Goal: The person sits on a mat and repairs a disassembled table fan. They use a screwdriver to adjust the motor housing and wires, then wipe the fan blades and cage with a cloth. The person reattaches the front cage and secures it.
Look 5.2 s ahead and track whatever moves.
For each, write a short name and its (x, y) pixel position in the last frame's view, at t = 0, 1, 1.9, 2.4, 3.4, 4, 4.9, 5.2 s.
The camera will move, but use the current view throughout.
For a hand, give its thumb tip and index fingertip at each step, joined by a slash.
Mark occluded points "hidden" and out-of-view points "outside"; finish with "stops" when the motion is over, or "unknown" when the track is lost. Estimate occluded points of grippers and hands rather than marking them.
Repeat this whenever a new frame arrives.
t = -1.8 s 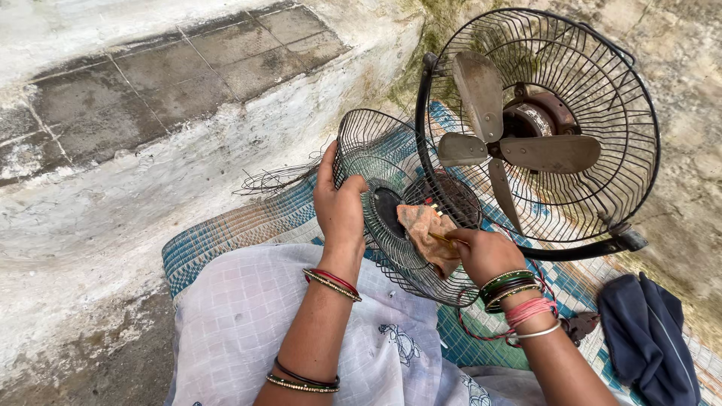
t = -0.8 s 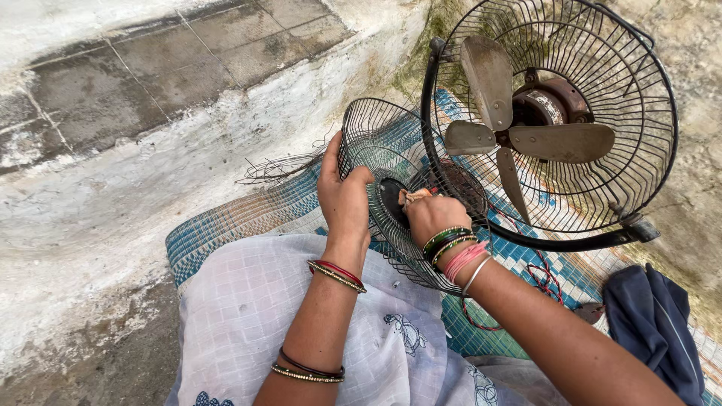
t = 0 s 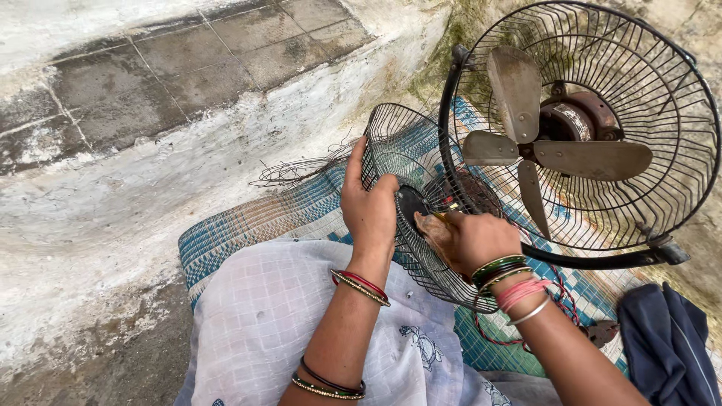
stained tan cleaning cloth: (435, 235) (438, 240) (442, 238) (424, 210) (441, 240) (484, 229) (476, 226) (485, 241)
yellow screwdriver: (443, 217) hidden hidden hidden (460, 226) (507, 215) (496, 184) (498, 235)
right hand: (446, 228)/(444, 218) (443, 217)/(441, 210) (461, 247)/(456, 234) (441, 223)/(445, 223) (450, 237)/(458, 219) (510, 235)/(511, 216) (492, 207)/(490, 197) (503, 252)/(506, 229)

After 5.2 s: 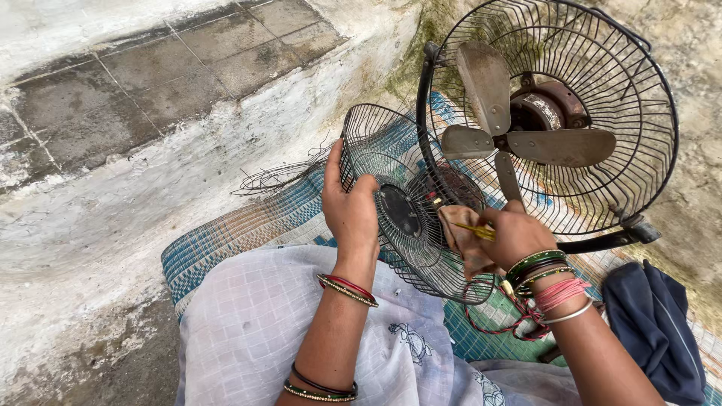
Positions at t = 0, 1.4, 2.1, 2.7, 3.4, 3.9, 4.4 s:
stained tan cleaning cloth: (466, 237) (448, 235) (444, 240) (501, 256) (456, 237) (432, 234) (448, 238)
yellow screwdriver: (477, 230) (449, 196) (429, 196) (554, 251) (458, 195) (414, 212) (451, 196)
right hand: (483, 246)/(485, 223) (445, 207)/(454, 199) (436, 218)/(436, 210) (568, 283)/(564, 270) (457, 216)/(467, 206) (428, 228)/(422, 221) (459, 219)/(451, 208)

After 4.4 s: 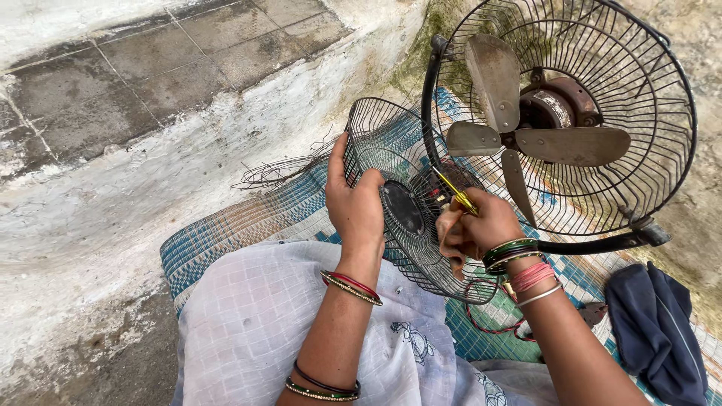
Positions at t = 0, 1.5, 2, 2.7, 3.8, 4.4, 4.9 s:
stained tan cleaning cloth: (453, 236) (435, 224) (442, 230) (445, 226) (421, 180) (417, 171) (430, 213)
right hand: (465, 217)/(457, 206) (449, 221)/(448, 212) (429, 213)/(430, 213) (435, 210)/(429, 210) (445, 208)/(435, 208) (413, 197)/(420, 200) (429, 204)/(430, 202)

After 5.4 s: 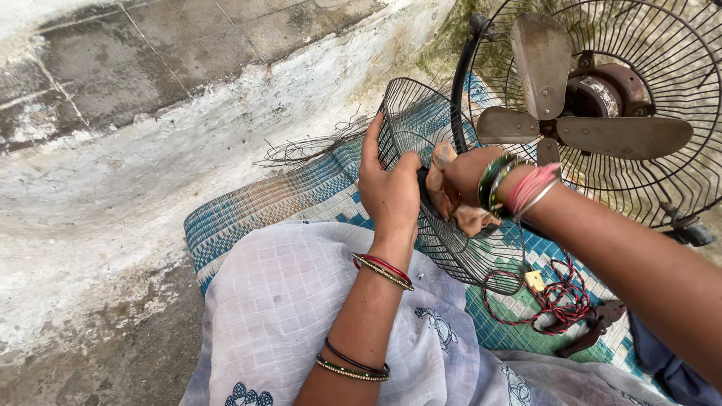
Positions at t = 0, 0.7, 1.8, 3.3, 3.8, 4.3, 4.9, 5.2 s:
black wire front fan cage: (437, 189) (438, 191) (436, 189) (449, 191) (448, 190) (449, 190) (450, 192) (457, 192)
stained tan cleaning cloth: (453, 197) (452, 194) (440, 166) (430, 184) (452, 168) (427, 181) (445, 188) (572, 84)
yellow screwdriver: hidden hidden hidden (460, 195) (479, 173) (445, 186) (457, 188) (475, 181)
left hand: (411, 159)/(377, 115) (414, 159)/(379, 114) (412, 159)/(379, 115) (414, 155)/(385, 111) (417, 157)/(389, 112) stops
right hand: (461, 198)/(457, 202) (461, 202)/(457, 203) (443, 183)/(452, 184) (476, 195)/(463, 191) (465, 184)/(483, 172) (429, 196)/(424, 181) (457, 215)/(461, 197) (619, 123)/(632, 84)

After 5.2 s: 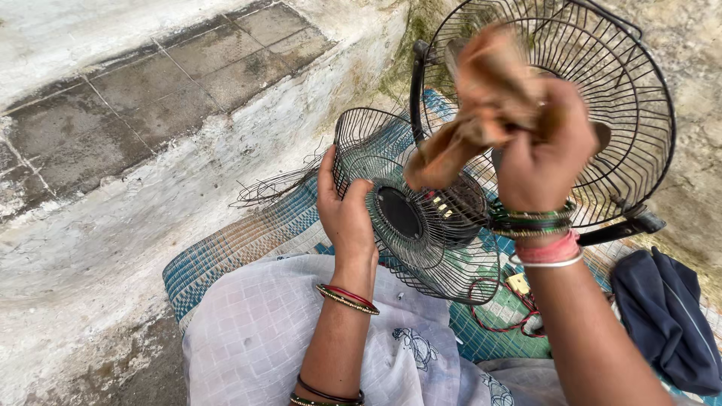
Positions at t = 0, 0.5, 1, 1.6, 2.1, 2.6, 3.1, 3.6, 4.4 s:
black wire front fan cage: (405, 210) (407, 214) (406, 213) (401, 209) (402, 209) (403, 210) (407, 212) (413, 212) (430, 215)
stained tan cleaning cloth: (479, 101) (497, 99) (470, 194) (407, 194) (422, 206) (421, 201) (463, 256) (496, 250) (523, 299)
yellow screwdriver: (432, 195) (458, 179) (488, 161) (398, 205) (413, 203) (427, 201) (454, 235) (488, 249) (500, 293)
left hand: (366, 182)/(336, 147) (366, 185)/(337, 151) (365, 185)/(336, 150) (362, 179)/(334, 147) (366, 183)/(335, 148) (368, 183)/(339, 149) (371, 184)/(339, 149) (371, 185)/(341, 151) (398, 191)/(349, 148)
right hand: (527, 130)/(526, 97) (532, 112)/(533, 99) (499, 178)/(496, 168) (397, 214)/(384, 191) (431, 234)/(409, 214) (428, 215)/(427, 200) (438, 241)/(443, 250) (491, 273)/(475, 244) (486, 321)/(493, 282)

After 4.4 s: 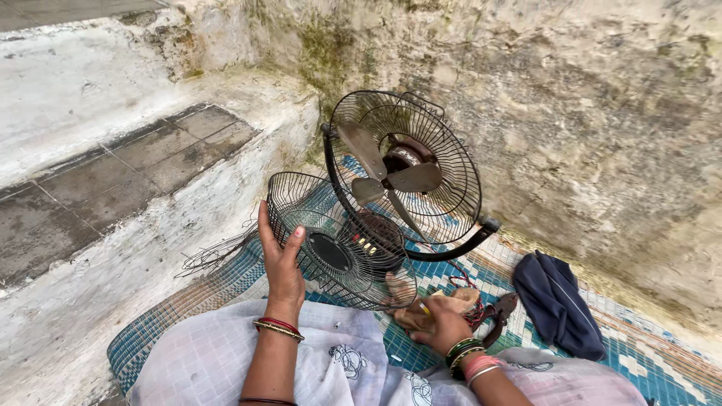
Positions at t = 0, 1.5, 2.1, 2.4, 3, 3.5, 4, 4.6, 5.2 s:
black wire front fan cage: (335, 245) (354, 225) (388, 174) (398, 171) (393, 166) (389, 164) (390, 167) (394, 167) (398, 168)
stained tan cleaning cloth: (438, 307) (413, 340) stops
yellow screwdriver: (424, 308) (437, 300) (466, 292) (465, 291) (452, 303) (390, 317) (387, 325) stops
left hand: (302, 229)/(265, 202) (386, 254)/(344, 189) (416, 216)/(401, 143) (424, 201)/(412, 132) (423, 195)/(404, 134) (417, 195)/(401, 135) (410, 201)/(402, 138) (410, 205)/(404, 140) (415, 206)/(410, 141)
right hand: (416, 335)/(417, 299) (419, 294)/(437, 278) (445, 290)/(452, 282) (444, 291)/(450, 282) (437, 317)/(449, 300) (395, 324)/(401, 298) (410, 314)/(412, 314) (423, 322)/(426, 313) (509, 165)/(508, 157)

